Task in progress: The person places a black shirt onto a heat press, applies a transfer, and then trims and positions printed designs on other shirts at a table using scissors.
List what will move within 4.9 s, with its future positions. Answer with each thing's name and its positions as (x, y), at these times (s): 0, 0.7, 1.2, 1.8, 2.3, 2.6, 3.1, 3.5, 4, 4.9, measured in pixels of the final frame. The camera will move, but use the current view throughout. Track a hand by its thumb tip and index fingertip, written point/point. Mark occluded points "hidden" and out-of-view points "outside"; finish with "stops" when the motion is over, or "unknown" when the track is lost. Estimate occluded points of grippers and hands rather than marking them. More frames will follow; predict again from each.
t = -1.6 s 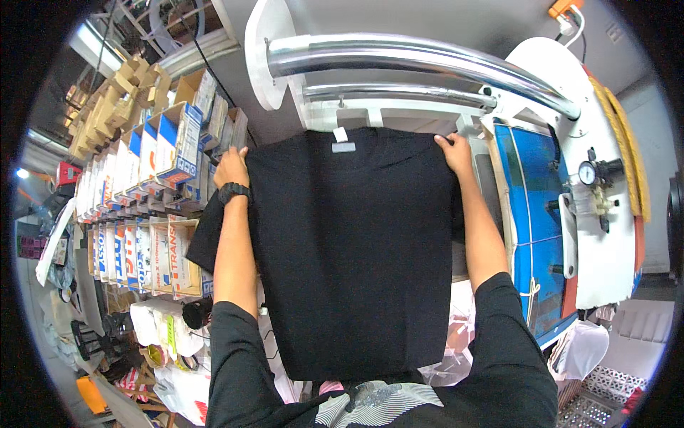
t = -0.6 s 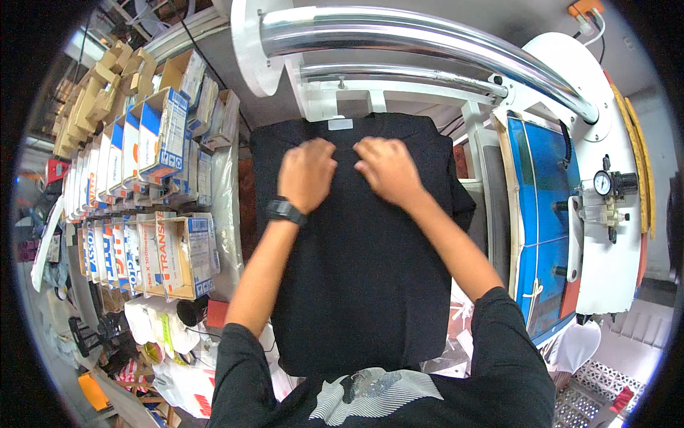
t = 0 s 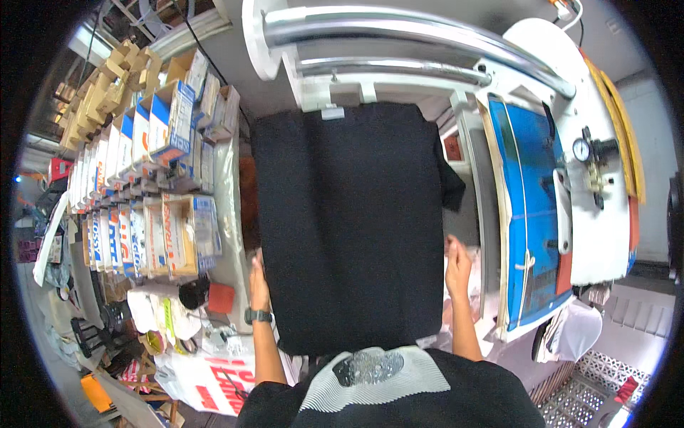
black t-shirt: (351, 225) (363, 264) (363, 277) (362, 263) (354, 228) (345, 220) (342, 220) (345, 222) (348, 222) (349, 232)
left hand: (254, 258)/(261, 250) (259, 355)/(264, 349) (254, 353)/(256, 352) (344, 306)/(344, 292) (318, 242)/(301, 218) (241, 162)/(250, 158) (232, 164)/(235, 175) (258, 133)/(252, 140) (302, 141)/(297, 138) (260, 347)/(267, 340)
right hand: (450, 243)/(447, 239) (457, 329)/(452, 328) (465, 328)/(463, 323) (399, 297)/(398, 284) (439, 210)/(441, 197) (428, 149)/(425, 152) (447, 146)/(445, 153) (420, 114)/(426, 121) (374, 135)/(378, 132) (451, 321)/(443, 318)

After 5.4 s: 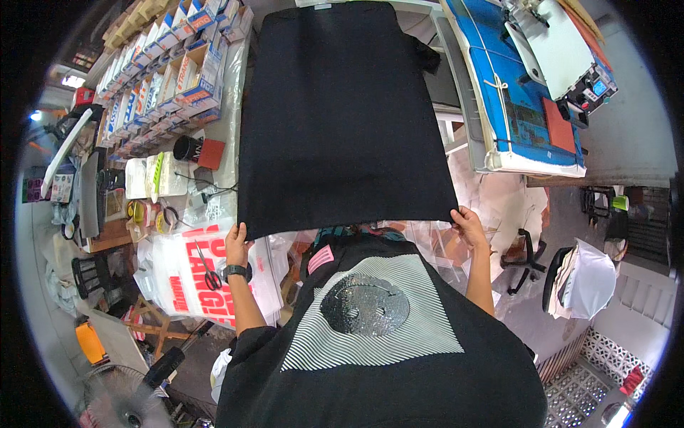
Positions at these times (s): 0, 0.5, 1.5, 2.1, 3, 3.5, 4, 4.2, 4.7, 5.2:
black t-shirt: (342, 116) (343, 115) (337, 98) (337, 98) (334, 88) (331, 91) (332, 87) (327, 76) (329, 69) (339, 98)
left hand: (239, 223)/(245, 222) (236, 225)/(237, 226) (314, 149)/(299, 127) (324, 29)/(323, 20) (238, 54)/(246, 57) (239, 53)/(243, 60) (236, 52)/(236, 61) (242, 47)/(238, 49) (286, 34)/(275, 27) (252, 202)/(266, 201)
right hand: (454, 208)/(453, 213) (461, 209)/(459, 209) (376, 130)/(394, 106) (335, 25)/(336, 21) (419, 33)/(416, 39) (422, 34)/(423, 42) (421, 32)/(422, 38) (416, 20)/(417, 22) (368, 25)/(374, 14) (433, 177)/(420, 190)

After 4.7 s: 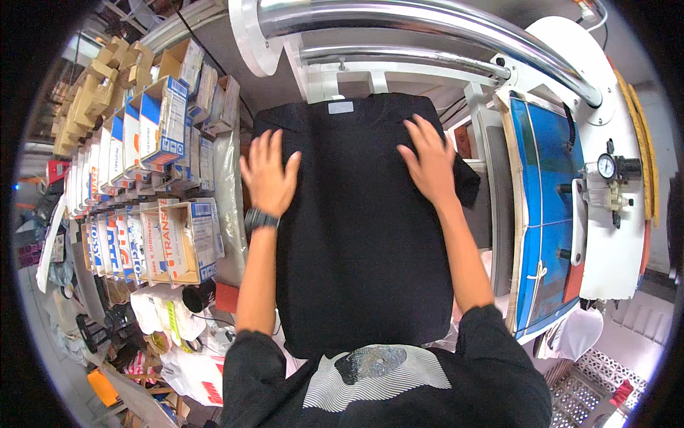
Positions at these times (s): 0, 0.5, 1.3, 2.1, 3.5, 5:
black t-shirt: (358, 223) (360, 225) (367, 288) (365, 260) stops
black-handled scissors: (243, 386) (243, 386) (243, 386) (243, 386) (242, 373) (410, 347)
large transfer sheet with red lettering and face: (201, 377) (201, 377) (201, 377) (201, 377) (229, 411) (344, 300)
left hand: (296, 157)/(278, 138) (276, 330)/(288, 325) (263, 353)/(266, 350) (306, 357)/(301, 353) (234, 393)/(236, 395) (370, 312)/(359, 292)
right hand: (410, 151)/(418, 130) (449, 305)/(434, 307) (467, 334)/(468, 334) (441, 341)/(441, 339) (254, 371)/(244, 360) (400, 351)/(398, 338)

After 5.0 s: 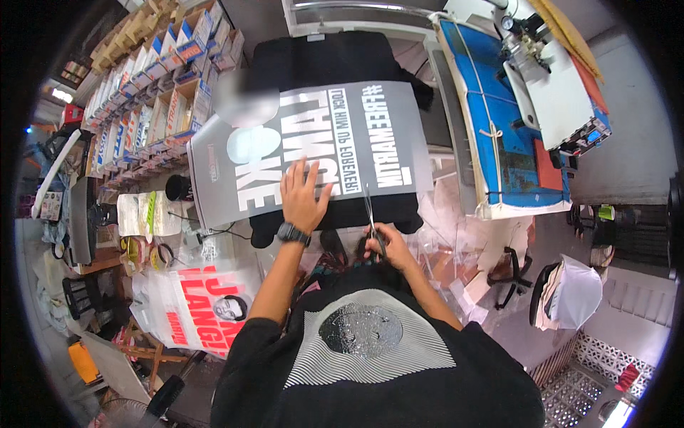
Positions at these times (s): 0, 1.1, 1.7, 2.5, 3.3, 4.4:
black-handled scissors: (373, 225) (364, 227) (364, 227) (363, 205) (358, 172) (353, 135)
right hand: (365, 241)/(364, 232) (356, 241)/(358, 231) (354, 240)/(364, 216) (351, 211)/(362, 189) (346, 177)/(356, 161) (341, 134)/(351, 125)

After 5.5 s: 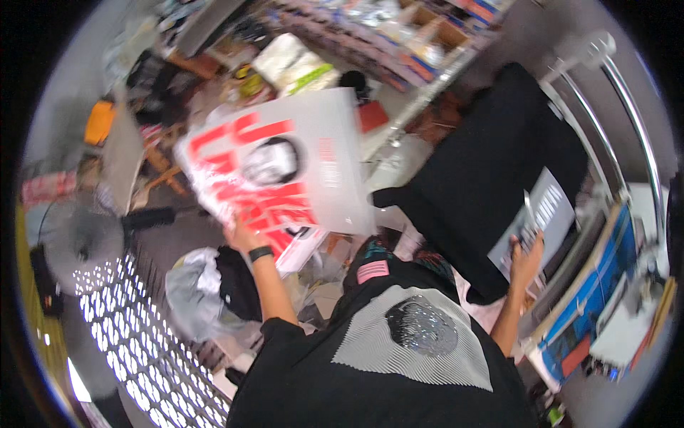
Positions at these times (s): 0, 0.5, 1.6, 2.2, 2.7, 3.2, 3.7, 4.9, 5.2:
black-handled scissors: (529, 227) (503, 237) (468, 277) (468, 276) (467, 276) (470, 273) (478, 270) (502, 272) (464, 291)
large transfer sheet with red lettering and face: (276, 171) (261, 200) (278, 199) stops
#FREEMARTIN transfer piece: (534, 225) (501, 199) (485, 191) (484, 191) (484, 191) (484, 191) (484, 191) (496, 186) (499, 189)
left hand: (236, 210)/(232, 212) (238, 227)/(224, 245) (490, 234)/(501, 211) (490, 236)/(501, 211) (491, 241)/(501, 211) (490, 246)/(502, 210) unknown
right hand: (514, 237)/(539, 227) (490, 240)/(515, 222) (458, 276)/(461, 270) (459, 275)/(460, 270) (456, 276)/(459, 270) (457, 272)/(477, 263) (469, 267)/(487, 258) (492, 283)/(514, 270) (449, 299)/(455, 291)

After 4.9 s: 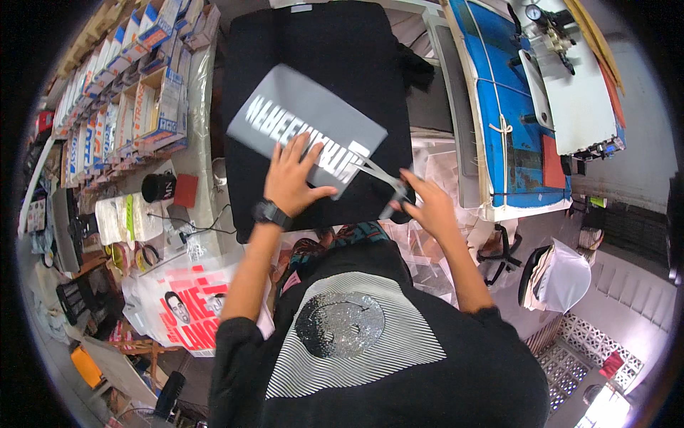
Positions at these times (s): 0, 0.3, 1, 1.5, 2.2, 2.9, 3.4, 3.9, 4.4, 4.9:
black-handled scissors: (392, 184) (379, 233) (356, 226) (355, 226) (354, 217) (358, 223) (355, 220) (354, 221) (353, 209) (347, 187)
left hand: (329, 192)/(321, 144) (309, 172)/(297, 139) (326, 175)/(317, 147) (330, 177)/(316, 146) (337, 182)/(317, 145) stops
right hand: (393, 203)/(402, 171) (370, 253)/(372, 239) (343, 238)/(346, 226) (341, 237)/(346, 226) (338, 229)/(352, 195) (344, 237)/(355, 202) (341, 235)/(353, 200) (340, 234)/(352, 200) (337, 220)/(351, 188) (331, 193)/(344, 165)

